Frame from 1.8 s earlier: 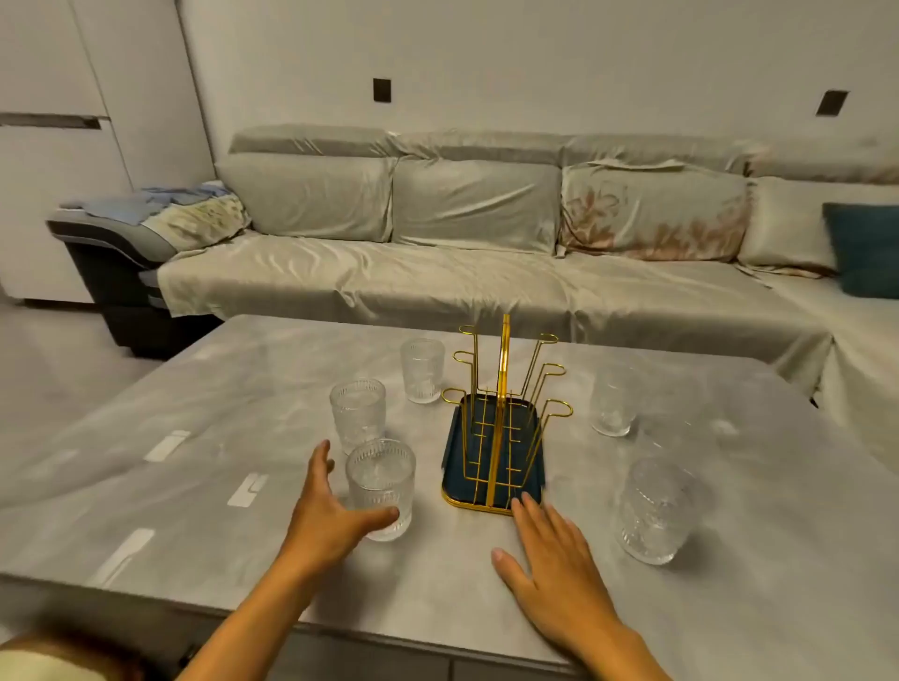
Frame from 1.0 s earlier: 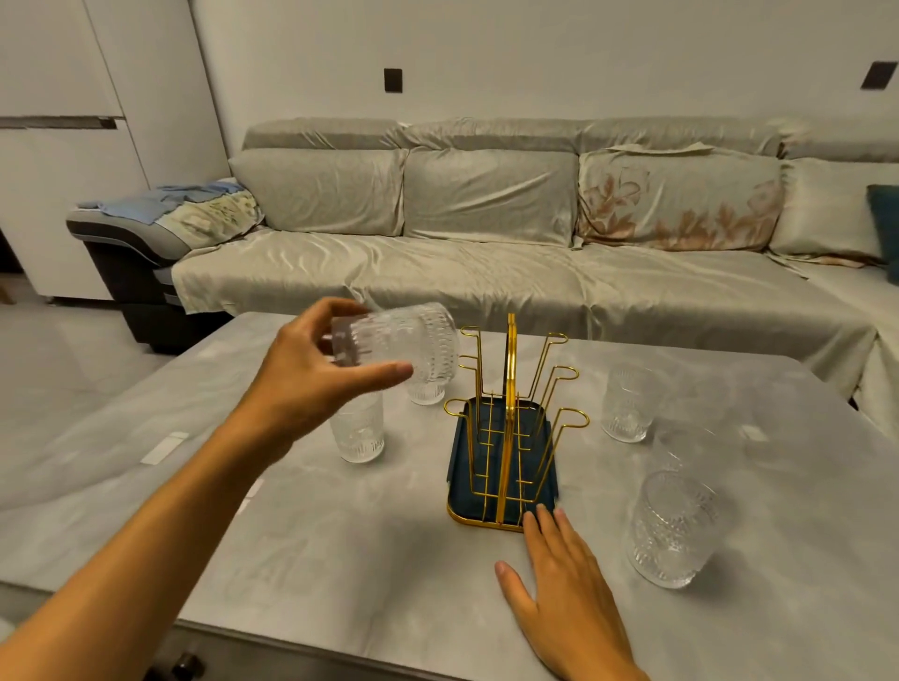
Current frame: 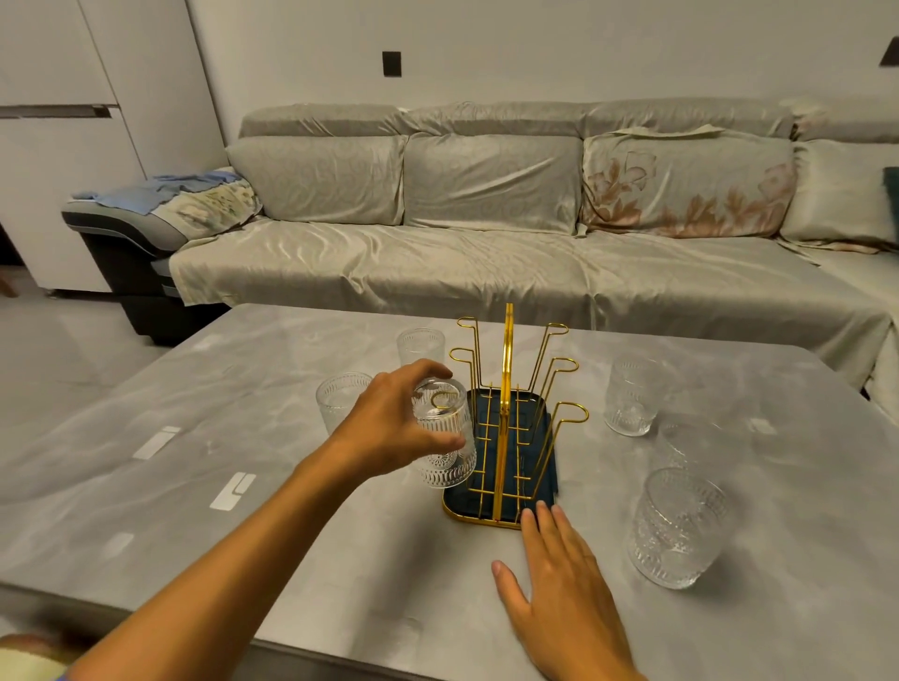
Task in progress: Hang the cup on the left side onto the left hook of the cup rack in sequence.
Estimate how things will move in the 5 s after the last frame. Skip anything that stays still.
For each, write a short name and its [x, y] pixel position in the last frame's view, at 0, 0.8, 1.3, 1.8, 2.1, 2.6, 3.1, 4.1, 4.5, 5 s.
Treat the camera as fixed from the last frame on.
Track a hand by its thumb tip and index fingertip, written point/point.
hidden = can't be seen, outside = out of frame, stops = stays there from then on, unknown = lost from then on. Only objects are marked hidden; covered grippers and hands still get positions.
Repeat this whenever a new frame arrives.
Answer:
clear ribbed glass cup: [341, 400] [348, 408] [368, 291] [450, 330] [455, 350] [458, 370] stops
clear ribbed glass cup: [420, 348] [420, 348] [420, 348] [420, 348] [420, 348] [420, 348] [420, 348] [411, 278] [467, 282] [474, 326]
left hand: [470, 436]/[452, 369] [383, 435]/[338, 412] [382, 300]/[346, 256] [471, 324]/[450, 283] [472, 351]/[457, 309] [474, 378]/[460, 331] [392, 347]/[390, 329] [416, 279]/[378, 253] [479, 287]/[460, 246] [478, 335]/[467, 297]
right hand: [495, 550]/[530, 492] [491, 548]/[524, 491] [489, 549]/[523, 491] [489, 552]/[521, 492] [490, 549]/[522, 489] [504, 519]/[531, 540] [490, 538]/[510, 550] [494, 536]/[537, 467] [496, 539]/[523, 530] [505, 518]/[527, 530]

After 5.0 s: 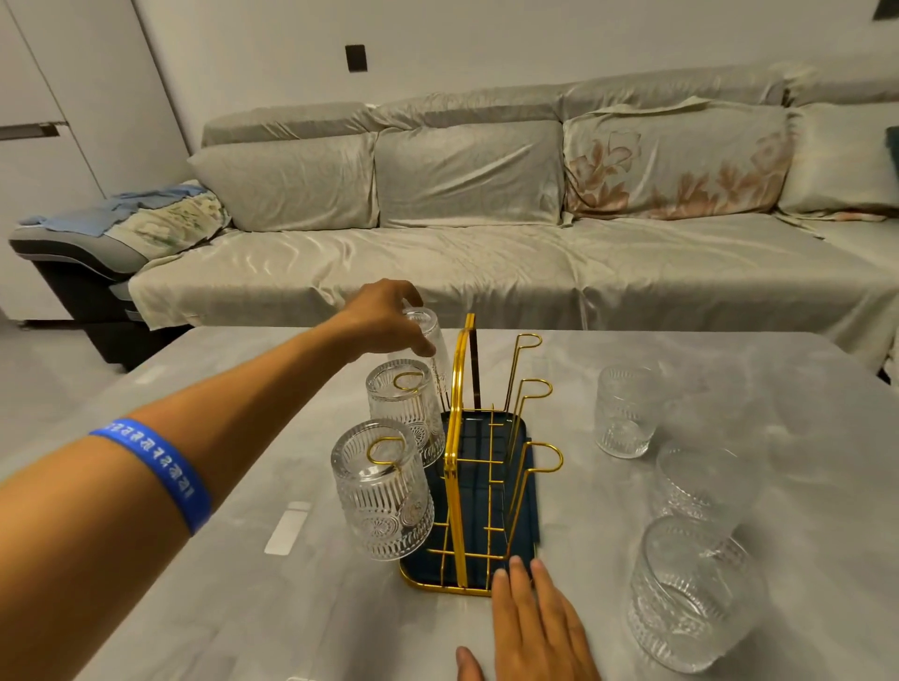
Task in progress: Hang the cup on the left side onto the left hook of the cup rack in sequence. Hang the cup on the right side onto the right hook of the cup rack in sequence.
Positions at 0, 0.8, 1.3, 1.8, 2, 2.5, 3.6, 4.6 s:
clear ribbed glass cup: [692, 594] [692, 594] [692, 594] [692, 594] [692, 594] [692, 594] [598, 402] [548, 494]
left hand: [433, 355]/[421, 309] [438, 340]/[417, 304] [384, 597]/[352, 536] [412, 491]/[349, 426] [412, 492]/[353, 425] [428, 653]/[404, 562] [436, 671]/[413, 569] [436, 665]/[411, 564]
right hand: [466, 595]/[504, 592] [466, 608]/[499, 623] [468, 655]/[497, 566] [466, 652]/[496, 565] [466, 652]/[496, 567] [655, 657]/[745, 649] [546, 392]/[626, 319] [611, 484]/[670, 426]

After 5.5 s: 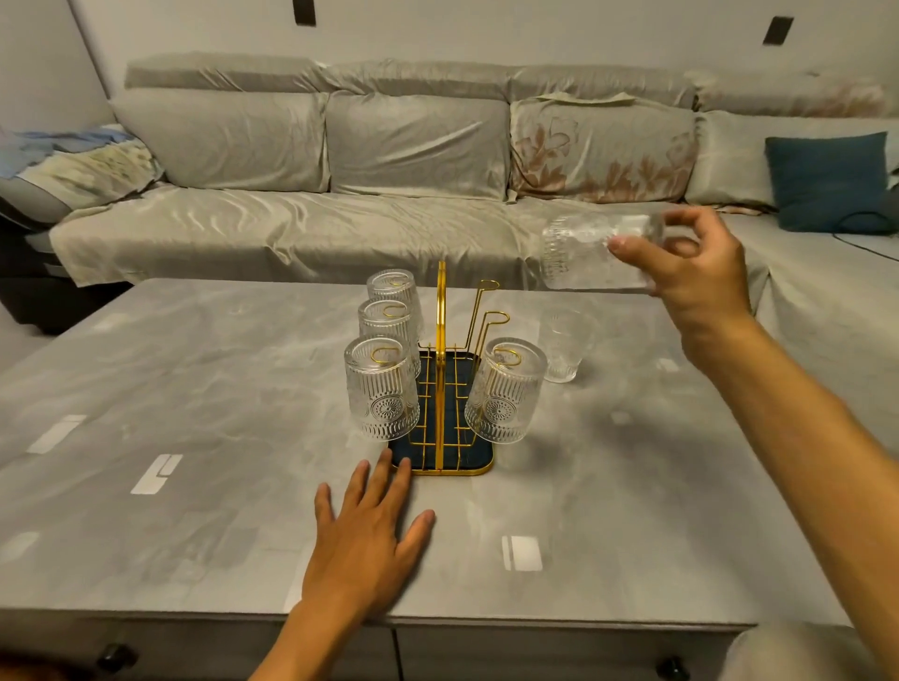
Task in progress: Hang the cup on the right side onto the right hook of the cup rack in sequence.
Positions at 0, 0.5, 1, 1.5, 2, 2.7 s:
clear ribbed glass cup: [601, 253] [510, 295] [492, 337] stops
clear ribbed glass cup: [562, 347] [562, 347] [562, 347] [562, 347] [559, 341] [525, 235]
right hand: [600, 237]/[646, 213] [482, 285]/[518, 247] [471, 332]/[493, 297] [564, 345]/[599, 333] [532, 355]/[575, 346] [508, 223]/[547, 193]

